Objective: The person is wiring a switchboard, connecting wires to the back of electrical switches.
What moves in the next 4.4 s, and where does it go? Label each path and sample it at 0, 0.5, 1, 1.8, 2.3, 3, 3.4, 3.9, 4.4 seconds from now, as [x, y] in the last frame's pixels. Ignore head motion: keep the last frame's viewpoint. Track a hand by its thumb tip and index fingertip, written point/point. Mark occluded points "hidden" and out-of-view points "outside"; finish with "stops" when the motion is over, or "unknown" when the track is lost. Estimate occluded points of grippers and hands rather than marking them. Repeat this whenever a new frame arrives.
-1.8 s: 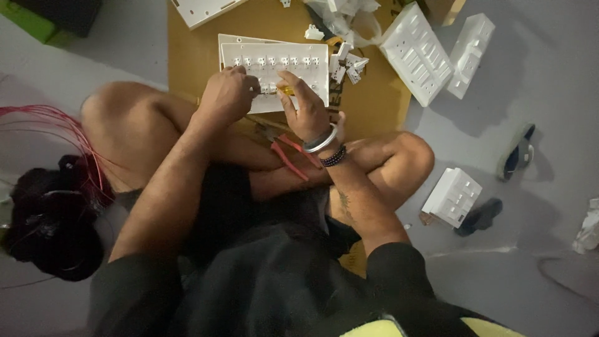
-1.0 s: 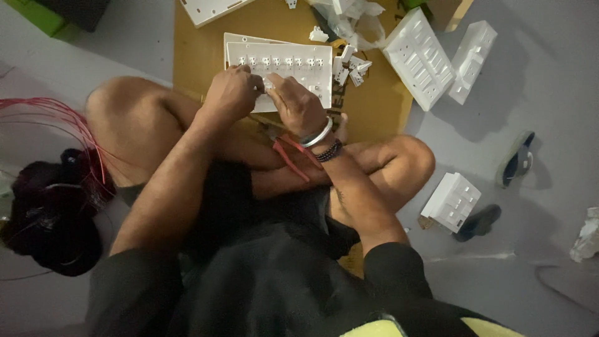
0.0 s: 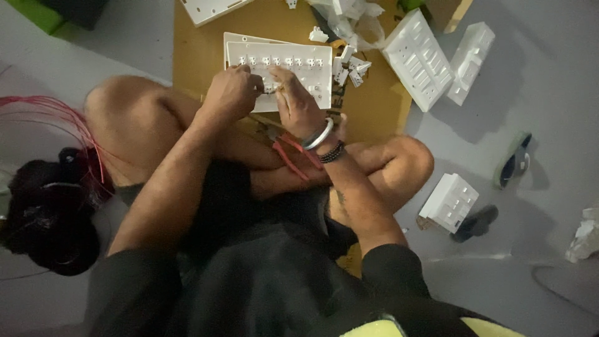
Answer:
yellow-handled screwdriver: [279, 90] [280, 90] [278, 93] [405, 84] [313, 92] [326, 91] [303, 100] [297, 100] [287, 104]
left hand: [253, 92]/[258, 92] [256, 90]/[260, 91] [254, 92]/[257, 92] [246, 79]/[248, 78] [231, 85]/[226, 81] [239, 91]/[236, 70] [245, 93]/[242, 86] [243, 95]/[239, 90] [242, 94]/[239, 91]
right hand: [274, 91]/[273, 67] [274, 90]/[277, 74] [272, 91]/[270, 77] [422, 69]/[439, 55] [305, 91]/[305, 78] [322, 93]/[323, 84] [301, 107]/[296, 90] [293, 104]/[289, 91] [298, 109]/[286, 95]

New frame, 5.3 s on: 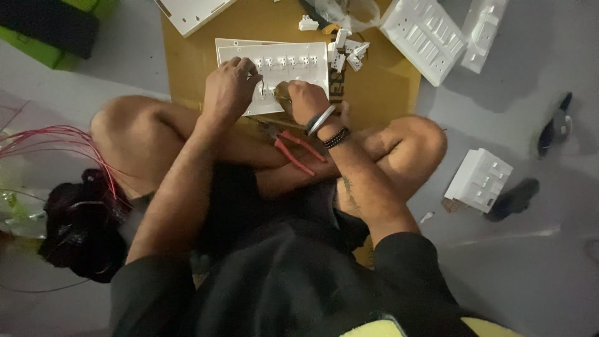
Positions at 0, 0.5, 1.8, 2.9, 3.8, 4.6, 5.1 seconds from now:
yellow-handled screwdriver: [283, 95] [273, 93] [377, 82] [364, 112] stops
red-handled pliers: [293, 147] [293, 147] [293, 147] [286, 142] [306, 114] [289, 115] [292, 117]
white switchboard panel with exposed terminals: [275, 78] [280, 78] [298, 84] stops
long red wire: hidden hidden [70, 135] [154, 127] [180, 98] [202, 100] [205, 101]
left hand: [261, 77]/[251, 76] [249, 87]/[254, 86] [137, 132]/[138, 120] [223, 105]/[216, 101] [240, 82]/[239, 81] [266, 98]/[261, 99] [272, 107]/[265, 104]
right hand: [296, 97]/[291, 92] [287, 97]/[274, 87] [375, 86]/[376, 74] [283, 157]/[284, 127] [289, 123]/[284, 112] [290, 132]/[285, 98] [296, 135]/[290, 106]

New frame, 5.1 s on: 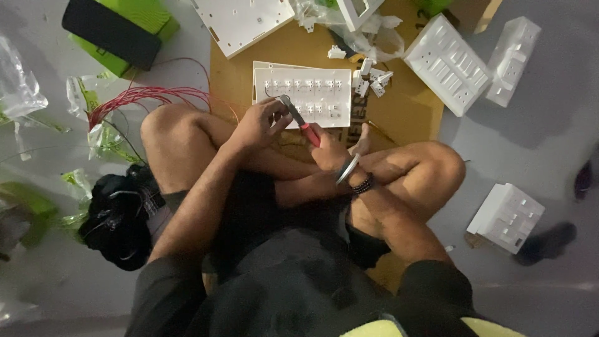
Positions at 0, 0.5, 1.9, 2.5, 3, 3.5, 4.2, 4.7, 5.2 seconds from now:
yellow-handled screwdriver: [380, 131] [380, 131] hidden [339, 75] hidden hidden [311, 98] [320, 101] [322, 95]
red-handled pliers: [306, 128] [308, 128] [314, 157] stops
long red wire: [232, 110] [233, 107] hidden hidden hidden hidden [229, 94] stops
left hand: [291, 119]/[285, 116] [295, 120]/[279, 119] [237, 116]/[258, 103] [358, 143]/[375, 135] unknown
right hand: [314, 148]/[311, 120] [305, 141]/[302, 140] [351, 107]/[352, 96] [341, 74]/[347, 81] [294, 107]/[294, 104] [285, 104]/[283, 98] [301, 91]/[301, 101] [302, 98]/[303, 94] [304, 91]/[302, 90]

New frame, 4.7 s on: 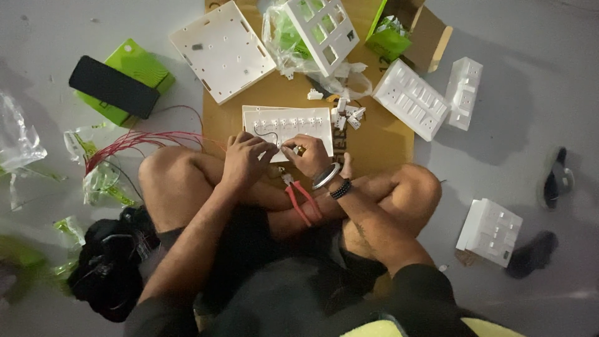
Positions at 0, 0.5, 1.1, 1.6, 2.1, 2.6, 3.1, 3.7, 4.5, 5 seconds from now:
yellow-handled screwdriver: [298, 150] [299, 145] [290, 151] [297, 145] [305, 137] [294, 139] [290, 141] [282, 144] stops
left hand: [273, 150]/[273, 149] [272, 150]/[271, 147] [274, 150]/[271, 149] [272, 151]/[271, 149] [263, 151]/[263, 153] [266, 149]/[268, 149] [270, 145]/[270, 140] [271, 146]/[270, 141] [267, 148]/[265, 149] [262, 154]/[265, 155]
right hand: [282, 148]/[282, 145] [283, 142]/[281, 142] [281, 142]/[278, 144] [282, 146]/[283, 148] [307, 130]/[311, 122] [293, 137]/[295, 127] [289, 140]/[290, 128] [281, 148]/[279, 135] stops

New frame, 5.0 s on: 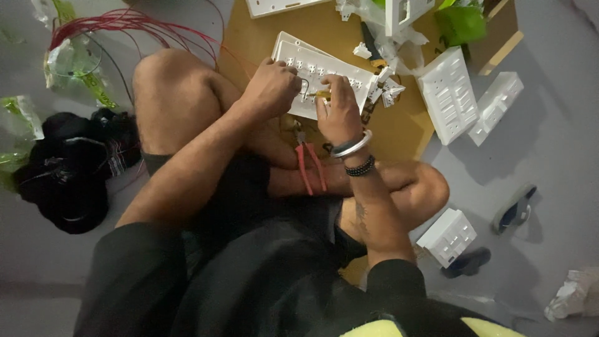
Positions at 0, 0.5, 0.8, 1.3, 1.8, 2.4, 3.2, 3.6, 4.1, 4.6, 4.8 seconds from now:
yellow-handled screwdriver: [320, 95] [322, 96] [322, 95] [347, 88] [333, 95] [318, 103] [316, 103] [317, 104] [338, 108] [328, 99] [326, 98]
right hand: [315, 93]/[325, 79] [319, 92]/[325, 79] [318, 94]/[325, 77] [339, 85]/[342, 70] [317, 106]/[309, 91] [311, 105]/[309, 92] [313, 106]/[308, 91] [313, 107]/[307, 91] [342, 87]/[341, 77] [321, 96]/[334, 88] [318, 96]/[330, 89]

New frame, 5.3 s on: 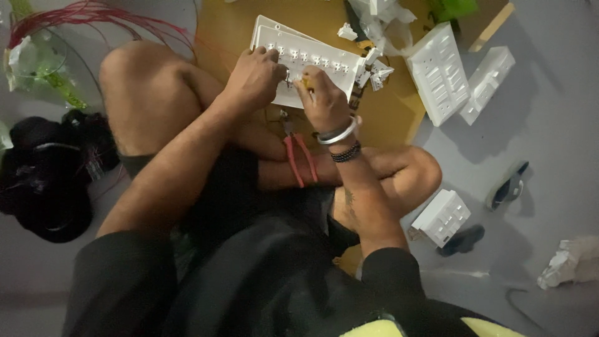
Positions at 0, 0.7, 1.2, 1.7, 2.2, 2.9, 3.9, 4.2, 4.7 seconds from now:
red-handled pliers: [297, 153] [297, 153] [297, 153] [297, 153] [297, 153] [297, 153] [297, 153] [293, 139] [316, 134]
white switchboard panel with exposed terminals: [303, 67] [309, 73] [316, 75] [314, 72] stops
long red wire: [217, 54] [220, 54] [214, 66] [212, 62] [211, 57] [207, 50] [258, 86] [258, 74] [257, 68]
left hand: [274, 79]/[280, 79] [278, 74]/[281, 76] [282, 73]/[283, 73] [282, 73]/[280, 71] [281, 72]/[281, 70] [276, 70]/[277, 67] [249, 82]/[247, 80] [243, 72]/[239, 68] [244, 66]/[239, 57]
right hand: [298, 86]/[304, 71] [298, 81]/[303, 61] [300, 80]/[310, 56] [299, 79]/[304, 56] [299, 76]/[301, 55] [296, 71]/[294, 50] [297, 125]/[309, 118] [285, 149]/[294, 124] [309, 150]/[295, 118]

